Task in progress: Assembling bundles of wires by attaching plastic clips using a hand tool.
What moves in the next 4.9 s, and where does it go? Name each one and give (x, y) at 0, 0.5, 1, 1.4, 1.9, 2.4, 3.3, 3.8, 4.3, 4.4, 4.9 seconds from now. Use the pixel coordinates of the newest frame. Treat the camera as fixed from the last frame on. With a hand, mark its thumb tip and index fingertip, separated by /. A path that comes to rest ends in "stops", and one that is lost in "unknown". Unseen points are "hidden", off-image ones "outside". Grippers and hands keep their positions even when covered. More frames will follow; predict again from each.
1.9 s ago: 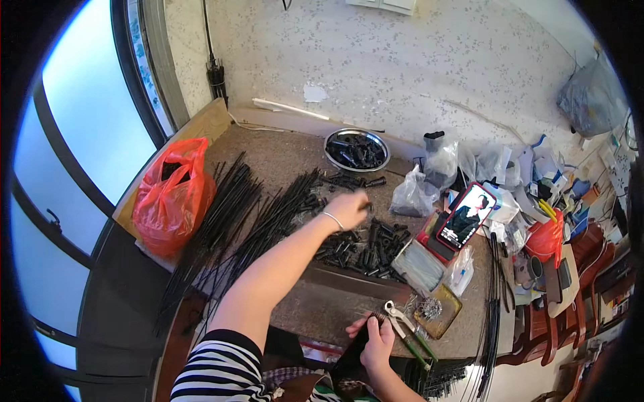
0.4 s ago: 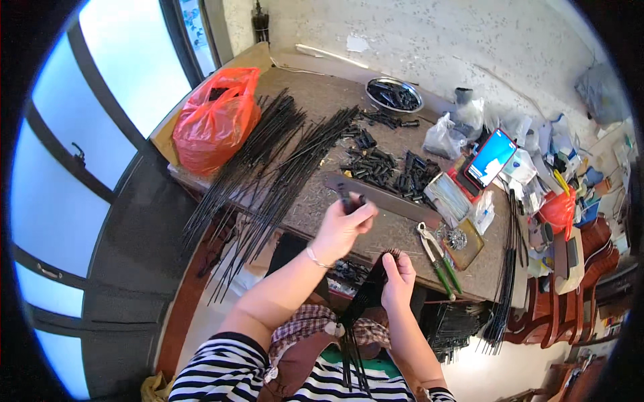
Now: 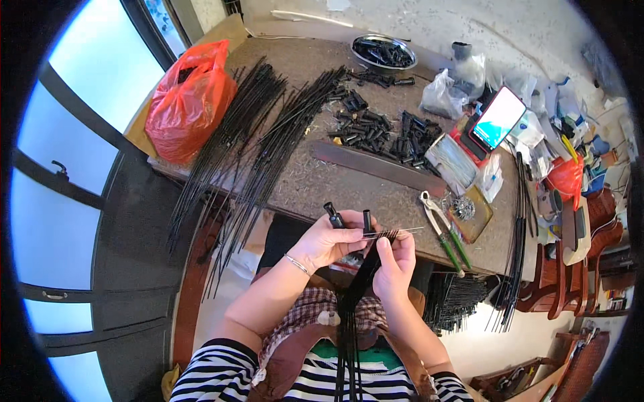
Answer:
bundle of black wire ribs: (349, 299) (355, 293) (356, 293) (360, 300) (365, 309) (366, 310) (365, 312) (360, 324) (321, 318) (324, 317) (325, 314)
black plastic flared sleeve: (333, 215) (334, 208) (337, 220) (344, 220) (340, 225) (365, 202) (387, 206) (366, 223) (370, 234) (373, 233) (378, 259)
black plastic slotted tube: (367, 220) (375, 217) (373, 217) (372, 218) (368, 233) (376, 228) (379, 232) (364, 251) (359, 258) (361, 257) (361, 276)
left hand: (368, 243)/(376, 230) (370, 239)/(374, 225) (377, 246)/(377, 230) (377, 245)/(380, 232) (370, 264)/(366, 252) (391, 195)/(408, 188) (390, 235)/(391, 224) (376, 258)/(379, 247) (362, 284)/(362, 256) (362, 280)/(363, 256) (357, 282)/(361, 274)
right hand: (388, 251)/(399, 243) (388, 242)/(397, 235) (392, 242)/(400, 236) (392, 241)/(393, 243) (385, 262)/(370, 255) (389, 258)/(385, 258) (392, 254)/(390, 259) (377, 273)/(375, 274) (371, 279)/(370, 267) (374, 276)/(371, 265) (372, 290)/(364, 270)

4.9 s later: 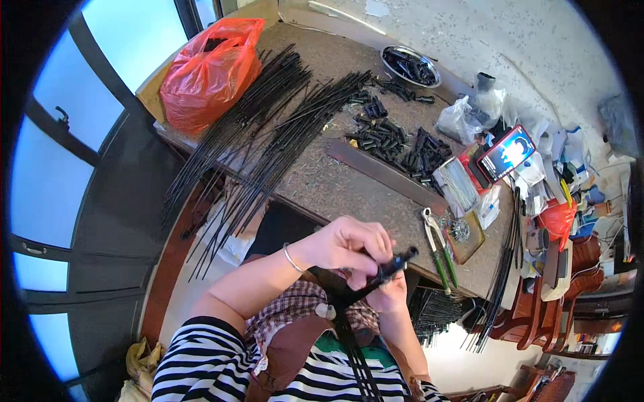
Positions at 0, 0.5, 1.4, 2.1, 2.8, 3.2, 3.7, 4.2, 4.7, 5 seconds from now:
bundle of black wire ribs: (342, 307) (414, 270) (397, 264) (442, 228) (427, 213) (411, 234) (392, 224) (378, 235) (378, 227) (412, 240)
green-handled pincers: (438, 246) (438, 246) (438, 246) (438, 246) (427, 240) (417, 250) (407, 244) (418, 249) (399, 270) (419, 253)
black plastic flared sleeve: (401, 259) (449, 229) (420, 213) (454, 203) (457, 170) (448, 201) (431, 203) (435, 212) (451, 198) (468, 220)
left hand: (383, 278)/(388, 271) (425, 295)/(445, 238) (416, 276)/(420, 252) (453, 261)/(457, 249) (449, 317)/(444, 157) (450, 340)/(461, 168) (431, 359)/(443, 236) (398, 393)/(425, 272) outside/(442, 252) (426, 376)/(453, 255)
right hand: (389, 288)/(382, 268) (425, 274)/(433, 267) (416, 269)/(431, 263) (452, 271)/(466, 272) (447, 331)/(453, 314) (464, 365)/(482, 364) (445, 337)/(480, 314) (440, 343)/(469, 333) (406, 374)/(402, 360) (425, 328)/(454, 300)

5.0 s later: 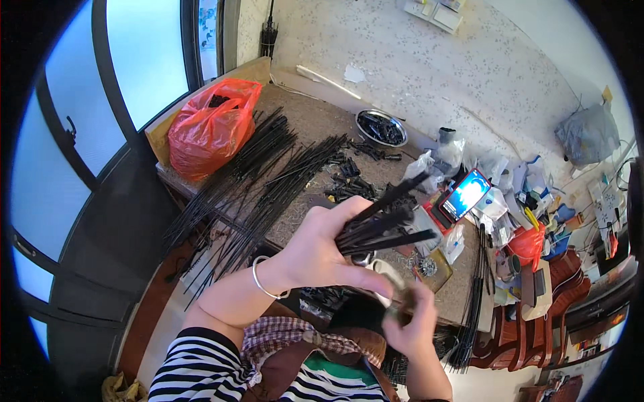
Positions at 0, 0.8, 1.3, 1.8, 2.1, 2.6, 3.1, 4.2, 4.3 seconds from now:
bundle of black wire ribs: (370, 229) (341, 219) (354, 206) (368, 220) (350, 229) (370, 217) (395, 210) (379, 224) (379, 225)
green-handled pincers: (392, 284) (372, 292) (385, 280) (405, 278) (389, 294) (404, 279) (410, 269) (381, 296) (382, 299)
black plastic flared sleeve: (395, 218) (357, 199) (363, 178) (382, 217) (362, 218) (387, 197) (408, 198) (396, 217) (395, 219)
left hand: (393, 310)/(392, 237) (386, 287)/(379, 247) (391, 253)/(380, 230) (395, 271)/(380, 241) (381, 277)/(385, 259) (395, 252)/(393, 241) (434, 239)/(419, 219) (412, 292)/(400, 258) (410, 290)/(397, 260)
right hand: (396, 317)/(412, 290) (364, 326)/(366, 318) (390, 337)/(397, 311) (432, 332)/(442, 322) (417, 347)/(427, 338) (450, 326)/(451, 316) (447, 298)/(464, 275) (384, 340)/(372, 319) (387, 338)/(375, 314)

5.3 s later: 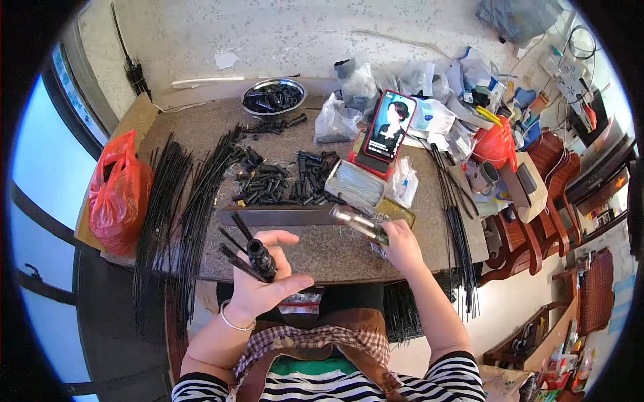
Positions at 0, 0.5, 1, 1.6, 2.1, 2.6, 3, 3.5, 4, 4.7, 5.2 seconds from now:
bundle of black wire ribs: (252, 261) (238, 276) (249, 335) (285, 373) (264, 349) (252, 351) (246, 339) (183, 329) (182, 342) (162, 345) (180, 344)
green-handled pincers: (362, 225) (352, 234) (395, 205) (437, 267) (414, 269) (398, 260) (419, 299) (355, 250) (322, 332) (322, 317) (342, 264)
black plastic flared sleeve: (257, 250) (249, 266) (262, 329) (309, 379) (277, 341) (265, 342) (259, 328) (187, 322) (186, 331) (165, 338) (185, 337)
left hand: (315, 293)/(297, 251) (303, 316)/(283, 275) (301, 370)/(291, 338) (321, 389)/(289, 335) (307, 386)/(287, 339) (301, 395)/(274, 331) (295, 385)/(262, 312) (244, 382)/(230, 324) (233, 389)/(214, 360) (220, 397)/(196, 366) (229, 375)/(212, 363)
right hand: (390, 247)/(392, 235) (389, 256)/(386, 247) (388, 266)/(396, 257) (309, 341)/(329, 335) (291, 354)/(310, 345) (274, 376)/(295, 359) (276, 370)/(294, 368) (291, 383)/(292, 364) outside/(272, 384) (285, 394)/(272, 380) (337, 334)/(353, 317)

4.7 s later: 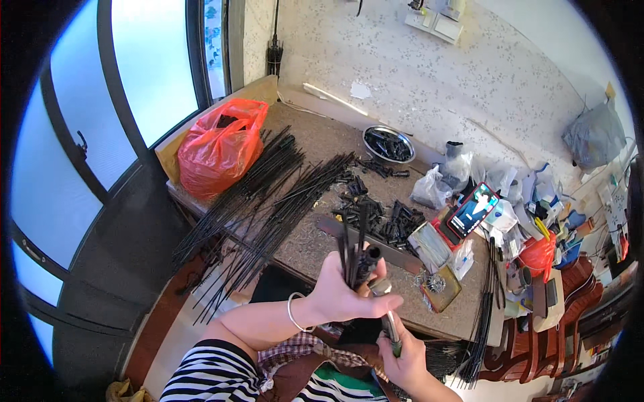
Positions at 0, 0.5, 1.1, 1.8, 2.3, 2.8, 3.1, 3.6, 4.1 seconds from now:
bundle of black wire ribs: (355, 263) (369, 269) (359, 282) (393, 306) (442, 277) (456, 251) (456, 269) (411, 310) (394, 316)
green-handled pincers: (388, 320) (409, 289) (413, 287) (413, 278) stops
black plastic flared sleeve: (371, 256) (383, 262) (231, 191) hidden hidden hidden hidden hidden hidden
short black plastic cap: hidden hidden hidden hidden hidden hidden (435, 191) (435, 276) (416, 293)
left hand: (403, 312)/(387, 287) (400, 303)/(392, 290) (240, 207)/(260, 224) (373, 315)/(359, 319) (451, 295)/(437, 285) (434, 204)/(433, 205) (436, 203)/(433, 202) (434, 285)/(438, 274) (412, 299)/(419, 293)
right hand: (391, 349)/(389, 333) (421, 323)/(434, 315) (427, 326)/(445, 298) (464, 306)/(462, 295) (463, 285)/(461, 273) (488, 251)/(484, 247) (494, 267)/(492, 262) (445, 308)/(449, 294) (421, 314)/(428, 298)

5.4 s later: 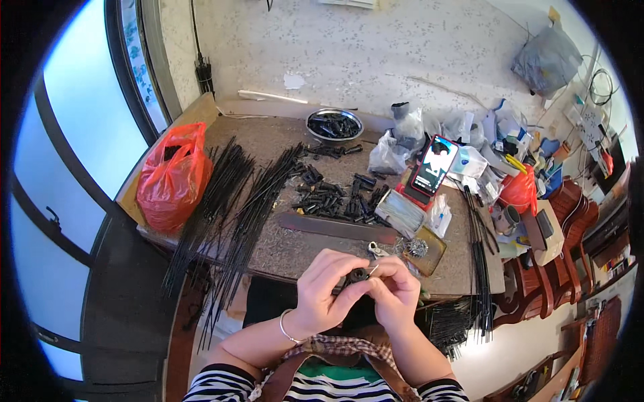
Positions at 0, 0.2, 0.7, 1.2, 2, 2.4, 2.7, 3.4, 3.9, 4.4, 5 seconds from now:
bundle of black wire ribs: (347, 289) (354, 304) (359, 283) (336, 278) (310, 275) (311, 276) (278, 289) (301, 284) (307, 282) (322, 278) (370, 244)
green-handled pincers: (380, 254) (380, 254) (380, 254) (380, 254) (377, 285) (360, 311) (374, 299) (365, 305) (369, 298) (377, 309) (415, 245)
short black plastic cap: (358, 275) (359, 291) (360, 268) (337, 268) (311, 262) (309, 264) (280, 281) (303, 271) (308, 269) (323, 266) (369, 238)
left hand: (377, 294)/(370, 278) (367, 310)/(376, 299) (371, 280)/(380, 283) (369, 290)/(368, 291) (314, 250)/(341, 234) (333, 269)/(349, 248) (318, 290)/(324, 265) (348, 319)/(333, 270) (353, 313)/(338, 269) (366, 286)/(353, 265) (407, 255)/(395, 231)
right hand: (371, 298)/(380, 287) (367, 310)/(391, 271) (387, 293)/(397, 280) (419, 294)/(422, 276) (407, 328)/(416, 318) (379, 350)/(370, 350) (374, 350)/(375, 338) (362, 350)/(360, 330) (371, 337)/(374, 313) (377, 340)/(362, 316) (424, 267)/(426, 262)

